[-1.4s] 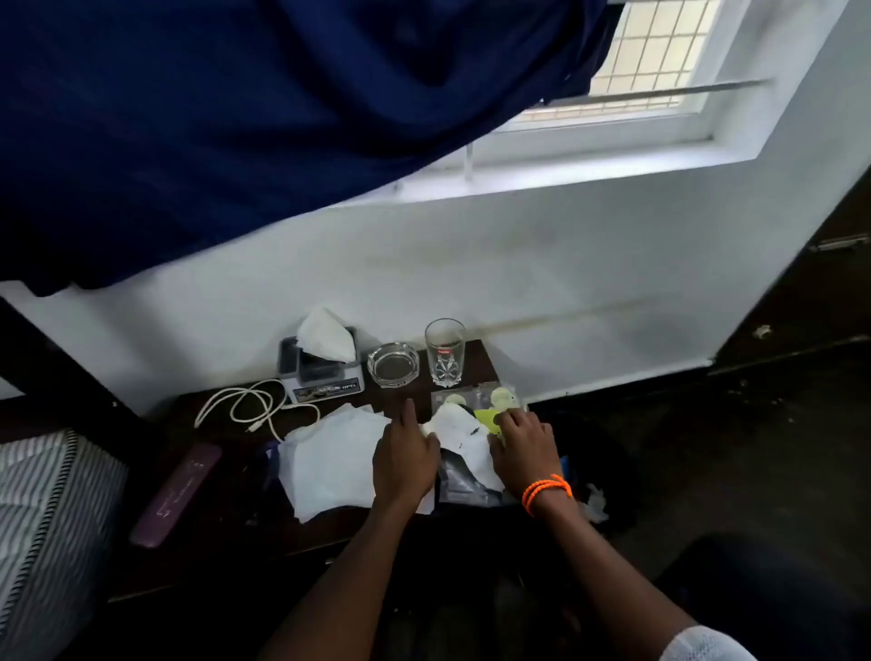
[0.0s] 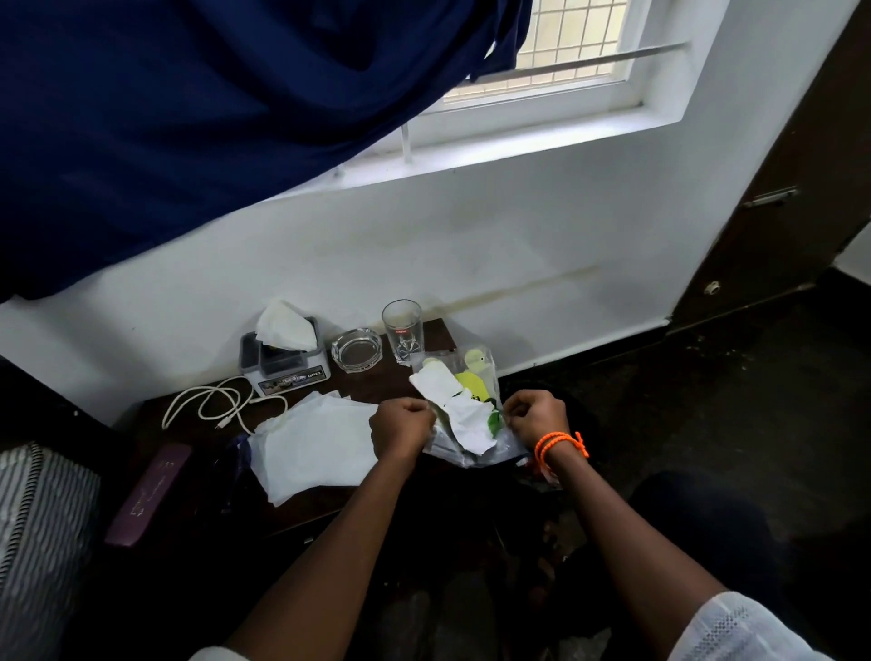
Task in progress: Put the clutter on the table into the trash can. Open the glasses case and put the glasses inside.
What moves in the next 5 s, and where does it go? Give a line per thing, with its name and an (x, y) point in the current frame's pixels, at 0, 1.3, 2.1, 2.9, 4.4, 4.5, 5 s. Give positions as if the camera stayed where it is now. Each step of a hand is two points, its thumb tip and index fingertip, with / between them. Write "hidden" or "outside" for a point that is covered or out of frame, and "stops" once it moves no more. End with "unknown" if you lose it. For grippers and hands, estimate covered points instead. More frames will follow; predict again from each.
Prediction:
clear plastic wrapper with paper scraps: (465, 409) (551, 446) hidden hidden hidden hidden hidden
purple glasses case: (148, 493) (148, 493) (148, 493) (148, 493) outside outside outside
left hand: (434, 417)/(437, 412) (538, 410)/(545, 410) (375, 390)/(385, 396) (138, 470)/(142, 469) outside outside outside
right hand: (510, 423)/(504, 417) (592, 425)/(579, 416) (408, 384)/(409, 387) (184, 469)/(180, 469) outside outside outside

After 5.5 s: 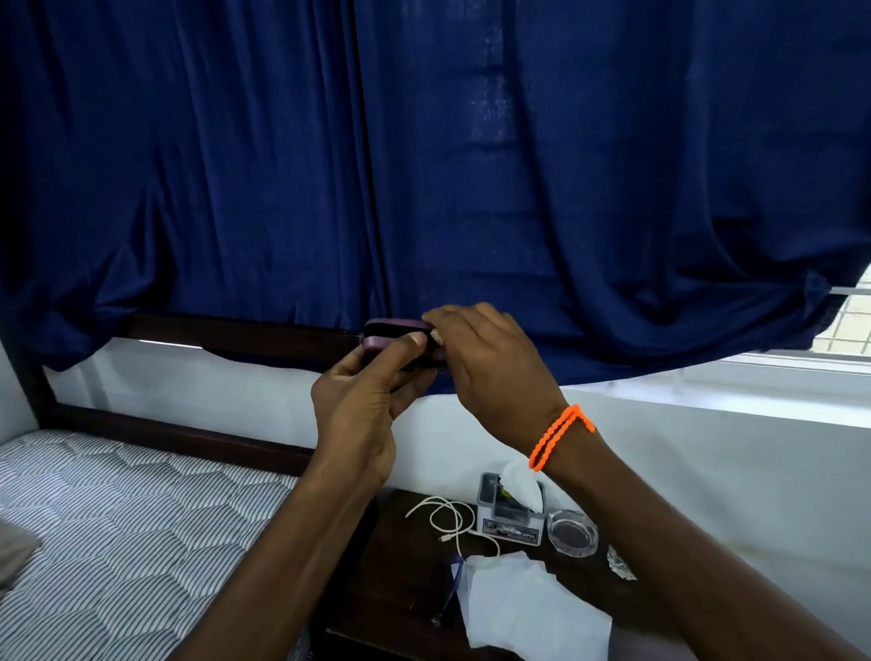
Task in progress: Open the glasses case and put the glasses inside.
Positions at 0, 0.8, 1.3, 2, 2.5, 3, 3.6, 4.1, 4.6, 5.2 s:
purple glasses case: (406, 339) (422, 373) (409, 399) (392, 482) (393, 484) (400, 490) (378, 457) (404, 445) stops
blue-framed glasses: (445, 591) (445, 591) (445, 591) (445, 591) (437, 590) (438, 586) (456, 508) (450, 432) (406, 451) (402, 453)
left hand: (420, 346)/(410, 342) (421, 405)/(420, 372) (363, 372)/(405, 385) (346, 464)/(378, 469) (351, 469)/(382, 474) (356, 475)/(387, 479) (335, 443)/(363, 446) (357, 421)/(393, 425) (370, 415)/(407, 426) (363, 415)/(401, 426)
right hand: (452, 346)/(435, 318) (462, 312)/(457, 344) (446, 343)/(439, 375) (470, 541)/(459, 545) (443, 579)/(427, 572) (447, 577)/(426, 552) (479, 512)/(457, 487) (461, 450)/(451, 416) (428, 463)/(441, 446) (422, 462)/(428, 452)

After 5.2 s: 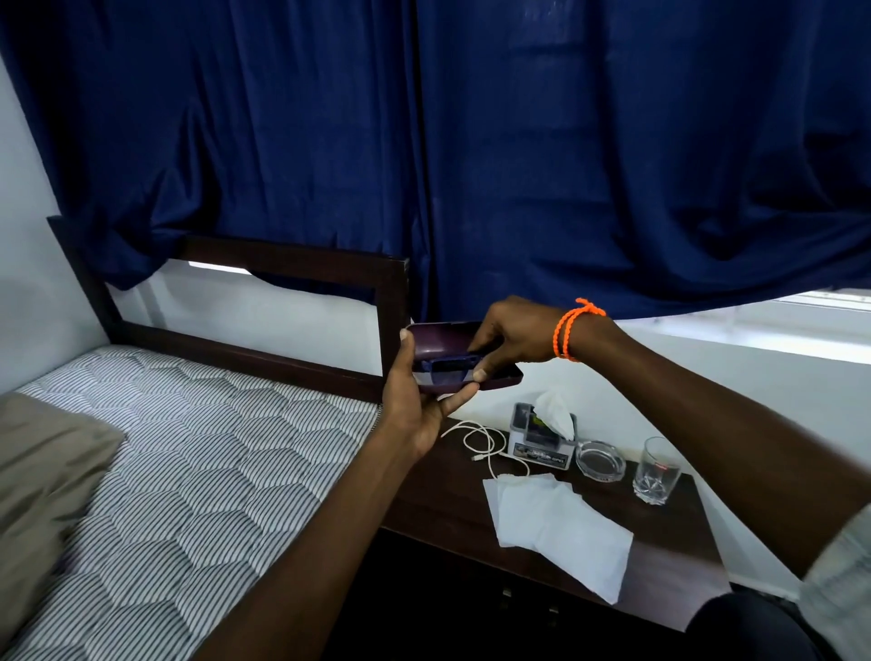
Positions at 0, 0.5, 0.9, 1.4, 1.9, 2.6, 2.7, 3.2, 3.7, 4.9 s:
purple glasses case: (453, 357) (454, 354) (458, 347) (460, 343) (455, 338) (461, 336) (461, 335) (461, 351) (465, 354) (447, 416)
blue-framed glasses: (452, 367) (450, 366) (459, 362) (461, 358) (465, 349) (465, 349) (465, 349) hidden hidden hidden
left hand: (415, 330)/(449, 344) (414, 330)/(445, 342) (419, 324)/(451, 338) (422, 322)/(452, 336) (433, 327)/(442, 336) (437, 335)/(445, 333) (432, 330)/(442, 329) (425, 319)/(441, 338) (456, 346)/(449, 349) (440, 411)/(443, 411)
right hand: (471, 376)/(476, 368) (474, 374)/(463, 348) (476, 351)/(472, 351) (475, 348)/(478, 345) (496, 333)/(492, 339) (507, 337)/(490, 341) (507, 334)/(490, 339) (509, 315)/(491, 335) (488, 340)/(494, 340) (449, 411)/(469, 407)

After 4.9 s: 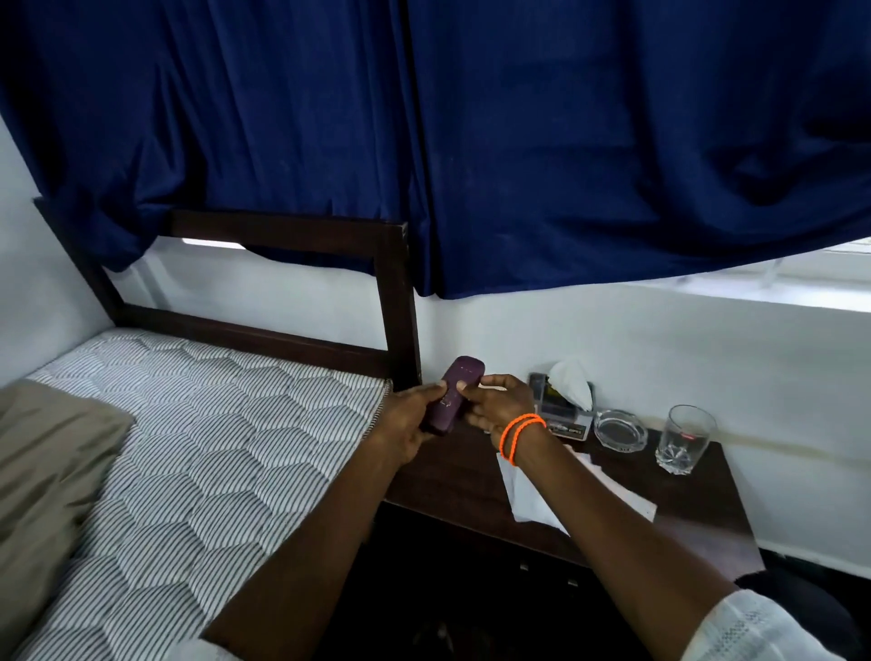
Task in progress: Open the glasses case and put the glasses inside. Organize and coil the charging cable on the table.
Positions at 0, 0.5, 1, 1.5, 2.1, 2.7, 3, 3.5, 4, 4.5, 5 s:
purple glasses case: (455, 393) (447, 443) (444, 450) (439, 459) stops
white charging cable: (494, 414) (494, 414) (494, 414) (494, 414) (485, 399) (522, 346) (528, 284) (533, 223) (524, 224) (521, 245) (495, 225)
left hand: (447, 387)/(450, 387) (442, 442)/(437, 443) (437, 447)/(434, 447) (435, 427)/(432, 435) (439, 416)/(440, 421) (490, 316)/(494, 316) (526, 247)/(519, 240) (549, 180)/(547, 177) (560, 179)/(556, 169) (523, 266)/(497, 249) (484, 273)/(485, 270)
right hand: (457, 387)/(478, 382) (438, 441)/(455, 446) (441, 451)/(452, 458) (505, 430)/(513, 429) (505, 421)/(513, 415) (543, 287)/(539, 292) (563, 210)/(559, 221) (587, 183)/(599, 180) (581, 159)/(579, 153) (608, 153)/(614, 182) (674, 153)/(663, 181)

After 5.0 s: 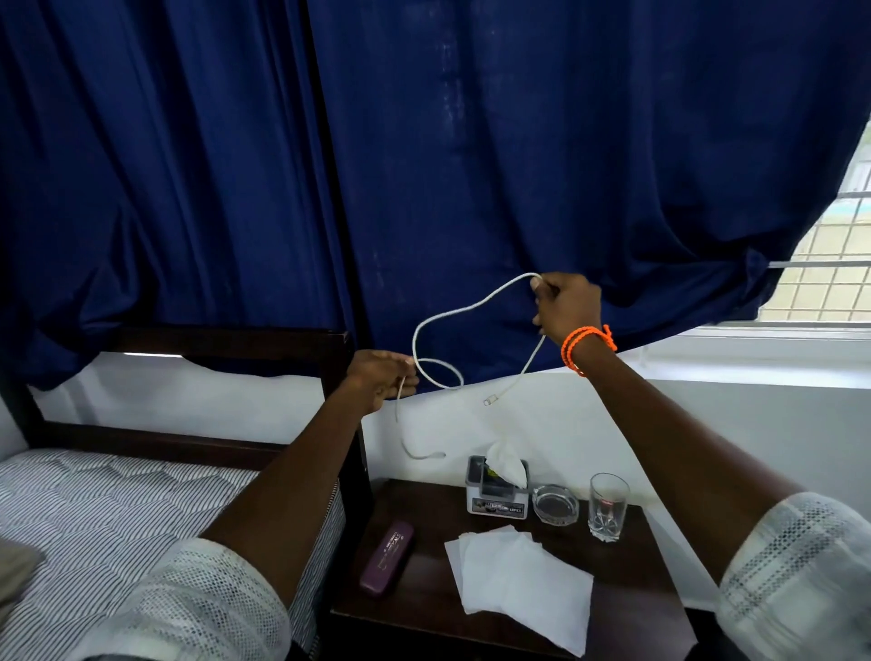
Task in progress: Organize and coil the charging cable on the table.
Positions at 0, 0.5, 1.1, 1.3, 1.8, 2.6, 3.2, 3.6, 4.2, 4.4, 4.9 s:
white charging cable: (419, 334) (402, 334) (385, 333) (446, 365) (440, 352) (441, 300) (446, 291) (454, 291) (450, 300) (450, 301) (458, 306)
left hand: (413, 374)/(413, 371) (407, 350)/(409, 360) (364, 321)/(362, 314) (363, 312)/(365, 306) (447, 325)/(448, 328) (439, 306)/(440, 304) (439, 320)/(437, 321) (447, 291)/(449, 288) (442, 292)/(450, 289) (441, 296)/(440, 289) (440, 306)/(447, 305)
right hand: (539, 282)/(536, 300) (497, 273)/(491, 288) (484, 293)/(480, 307) (480, 293)/(475, 307) (476, 297)/(472, 311) (465, 287)/(462, 296) (496, 293)/(491, 301) (469, 296)/(467, 303) (464, 304)/(467, 296) (458, 301)/(456, 308) (456, 318)/(454, 315)

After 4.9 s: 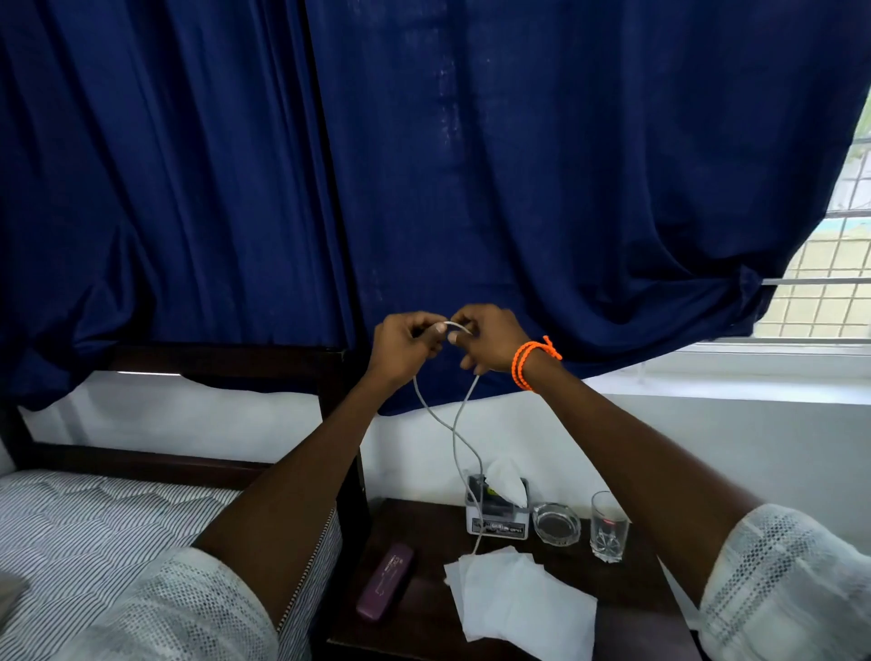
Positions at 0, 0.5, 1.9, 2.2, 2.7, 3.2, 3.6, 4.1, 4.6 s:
white charging cable: (457, 324) (470, 340) (498, 383) (502, 390) (493, 393) (464, 395) (491, 392) (470, 404) (483, 373)
left hand: (439, 325)/(447, 324) (436, 323)/(441, 323) (445, 338)/(447, 335) (446, 323)/(455, 328) (441, 319)/(456, 342) (434, 328)/(465, 378) (446, 346)/(464, 370) (439, 300)/(444, 278) (404, 307)/(392, 277)
right hand: (456, 336)/(454, 334) (466, 337)/(466, 335) (498, 314)/(487, 318) (487, 341)/(478, 329) (471, 319)/(469, 317) (463, 331)/(450, 320) (464, 308)/(469, 314) (437, 343)/(443, 355) (445, 341)/(448, 347)

